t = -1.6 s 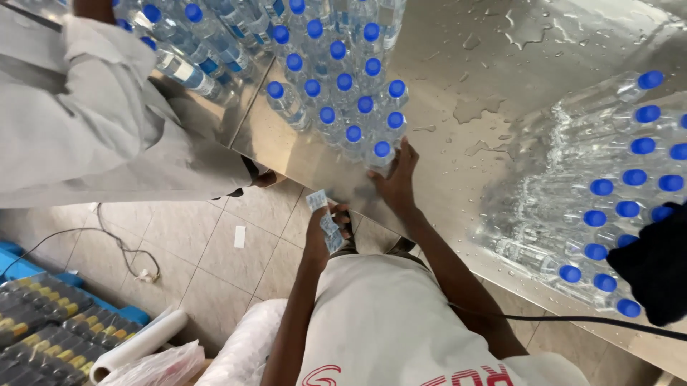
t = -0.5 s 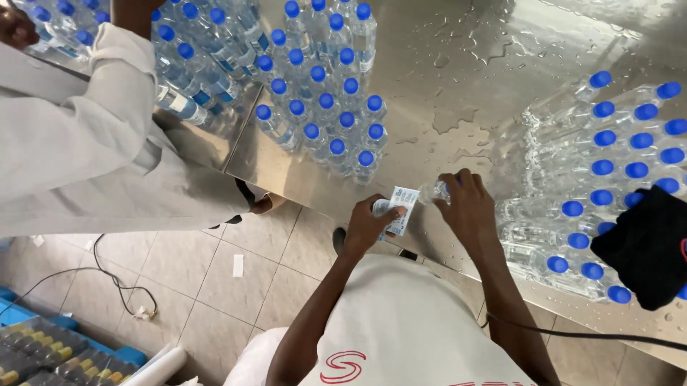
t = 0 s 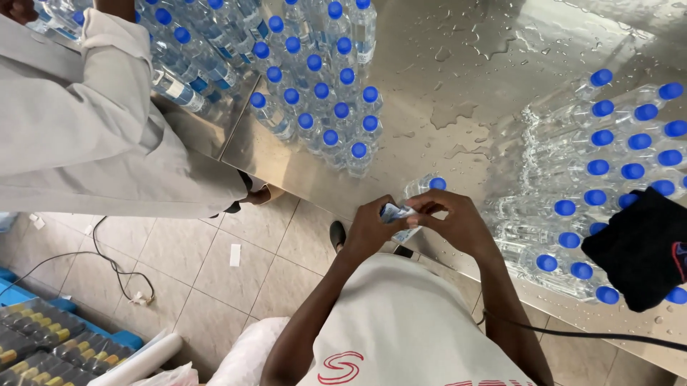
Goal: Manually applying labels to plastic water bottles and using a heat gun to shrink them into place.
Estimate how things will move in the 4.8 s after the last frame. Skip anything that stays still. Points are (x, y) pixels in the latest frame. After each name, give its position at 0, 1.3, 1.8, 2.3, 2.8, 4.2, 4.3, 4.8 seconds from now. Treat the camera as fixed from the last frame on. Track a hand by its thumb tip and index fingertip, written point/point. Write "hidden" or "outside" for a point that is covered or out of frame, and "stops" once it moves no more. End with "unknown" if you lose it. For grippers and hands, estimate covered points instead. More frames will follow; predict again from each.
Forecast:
clear water bottle with blue cap: (423, 189) (428, 186) (423, 187) (384, 156) stops
clear water bottle with blue cap: (530, 208) (530, 208) (530, 208) (530, 208) (540, 214) (443, 203) stops
small bunch of blue-white label sleeves: (398, 218) (402, 171) (336, 232) (332, 236) (369, 222) (449, 199) stops
left hand: (409, 220)/(397, 217) (417, 165)/(417, 162) (337, 210)/(336, 201) (331, 224)/(328, 215) (373, 221)/(379, 211) (439, 189)/(437, 186) (446, 186)/(445, 183) (450, 188)/(456, 182)
right hand: (409, 221)/(408, 202) (423, 204)/(455, 163) (408, 201)/(430, 177) (367, 170)/(391, 144) (524, 218)/(547, 195) (464, 202)/(469, 191) (464, 204)/(470, 193) (456, 216)/(470, 204)

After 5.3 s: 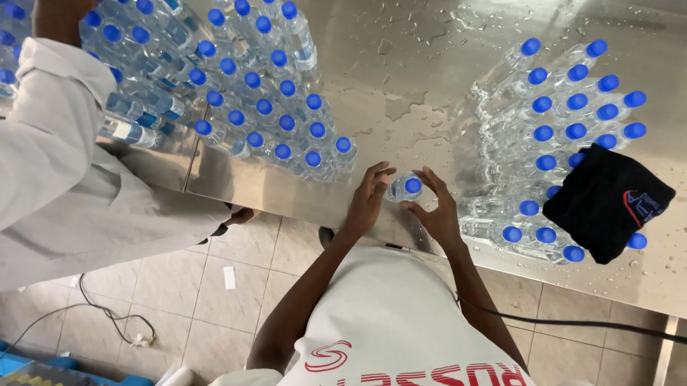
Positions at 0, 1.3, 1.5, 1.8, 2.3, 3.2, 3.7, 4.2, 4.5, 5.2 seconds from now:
clear water bottle with blue cap: (404, 190) (350, 179) (339, 180) (358, 173) (332, 178) (332, 178) hidden hidden hidden hidden
black cloth with logo: (608, 202) hidden hidden hidden (563, 191) outside outside outside outside hidden
left hand: (384, 179)/(388, 160) (313, 215)/(312, 205) (293, 222)/(299, 213) (318, 236)/(319, 220) (356, 254)/(358, 245) (389, 309)/(391, 296) (505, 375)/(499, 360) outside/(601, 385) outside outside
right hand: (400, 205)/(427, 166) (334, 199)/(358, 174) (337, 192)/(355, 170) (358, 199)/(375, 172) (588, 254)/(599, 213) outside outside outside/(675, 351) outside/(666, 378) outside

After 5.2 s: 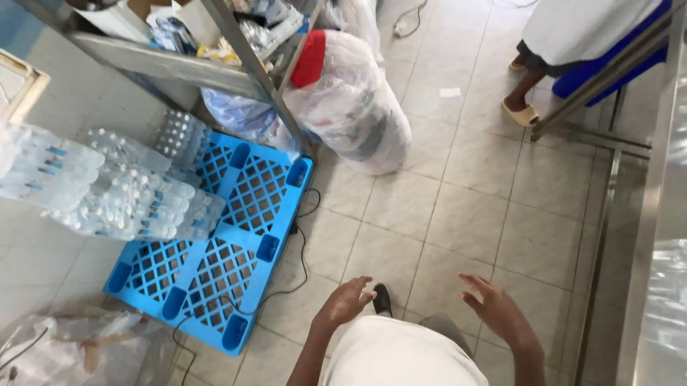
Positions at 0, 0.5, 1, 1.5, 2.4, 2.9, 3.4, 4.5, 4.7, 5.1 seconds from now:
clear plastic packet of labels: hidden hidden hidden outside outside outside outside (440, 5) (442, 7) (448, 11)
left hand: (375, 292)/(371, 280) (389, 227)/(387, 218) (386, 126)/(382, 124) (259, 2)/(251, 5) outside outside outside outside outside (433, 7)/outside
right hand: (461, 295)/(457, 277) (478, 294)/(477, 295) (515, 166)/(513, 166) (462, 210)/(465, 218) (414, 190)/(416, 197) (438, 105)/(442, 109) (429, 12)/(396, 20) (428, 45)/(446, 43) (438, 42)/(458, 41) (440, 40)/(461, 40)

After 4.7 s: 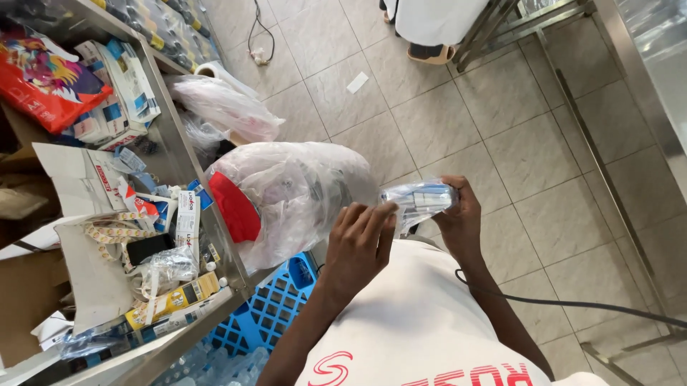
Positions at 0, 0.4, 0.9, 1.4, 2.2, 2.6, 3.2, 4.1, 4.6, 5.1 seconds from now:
clear plastic packet of labels: (419, 200) (432, 205) (437, 205) (436, 204) (435, 212) (437, 205) (439, 196) (210, 222) (159, 220) (41, 219)
stack of blue-white label sleeves: hidden hidden hidden hidden hidden hidden (368, 195) (220, 327) (186, 325) (187, 296)
left hand: (391, 218)/(400, 211) (416, 218)/(414, 208) (419, 210)/(413, 200) (415, 212)/(410, 205) (406, 220)/(405, 216) (392, 213)/(399, 204) (332, 190)/(332, 184) (189, 335)/(198, 324) (172, 348)/(171, 340) (168, 312)/(170, 320)
right hand: (420, 205)/(439, 185) (427, 211)/(448, 193) (432, 211)/(453, 194) (431, 213)/(450, 198) (436, 210)/(453, 200) (425, 212)/(438, 194) (429, 206)/(438, 187) (221, 215)/(232, 204) (159, 205)/(158, 207) (195, 253)/(190, 281)

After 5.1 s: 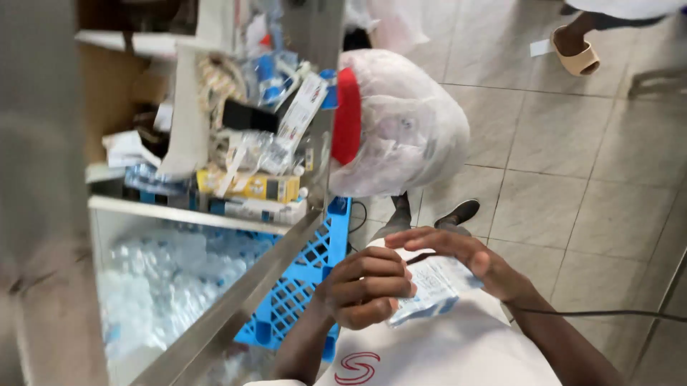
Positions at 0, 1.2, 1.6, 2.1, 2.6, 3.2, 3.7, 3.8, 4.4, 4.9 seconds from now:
stack of blue-white label sleeves: (427, 291) outside outside outside outside outside outside outside outside outside
left hand: (397, 296)/(389, 302) outside outside outside outside outside outside outside outside outside
right hand: (484, 259)/(403, 252) outside outside outside outside outside outside outside outside outside

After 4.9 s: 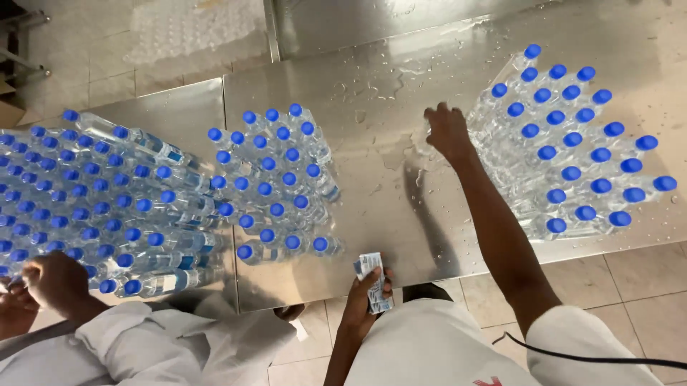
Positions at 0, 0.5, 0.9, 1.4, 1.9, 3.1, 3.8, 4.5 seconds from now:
clear water bottle with blue cap: (433, 134) (420, 208) (431, 201) (431, 201) (431, 201) (425, 201) (391, 197) hidden
stack of blue-white label sleeves: (374, 282) (399, 280) (419, 278) (424, 264) (411, 262) (394, 271) (355, 303) (396, 281)
single blue-white label sleeve: hidden hidden hidden (432, 244) (439, 186) (421, 205) (389, 202) hidden
left hand: (379, 270)/(382, 261) (386, 253)/(422, 256) (412, 250)/(437, 261) (415, 235)/(440, 249) (400, 238)/(421, 235) (380, 250)/(398, 244) (333, 285)/(353, 272) (383, 259)/(405, 251)
right hand: (430, 137)/(427, 116) (409, 211)/(408, 188) (426, 259)/(421, 237) (437, 251)/(426, 219) (448, 190)/(449, 174) (420, 215)/(432, 186) (381, 219)/(389, 189) (527, 245)/(545, 214)

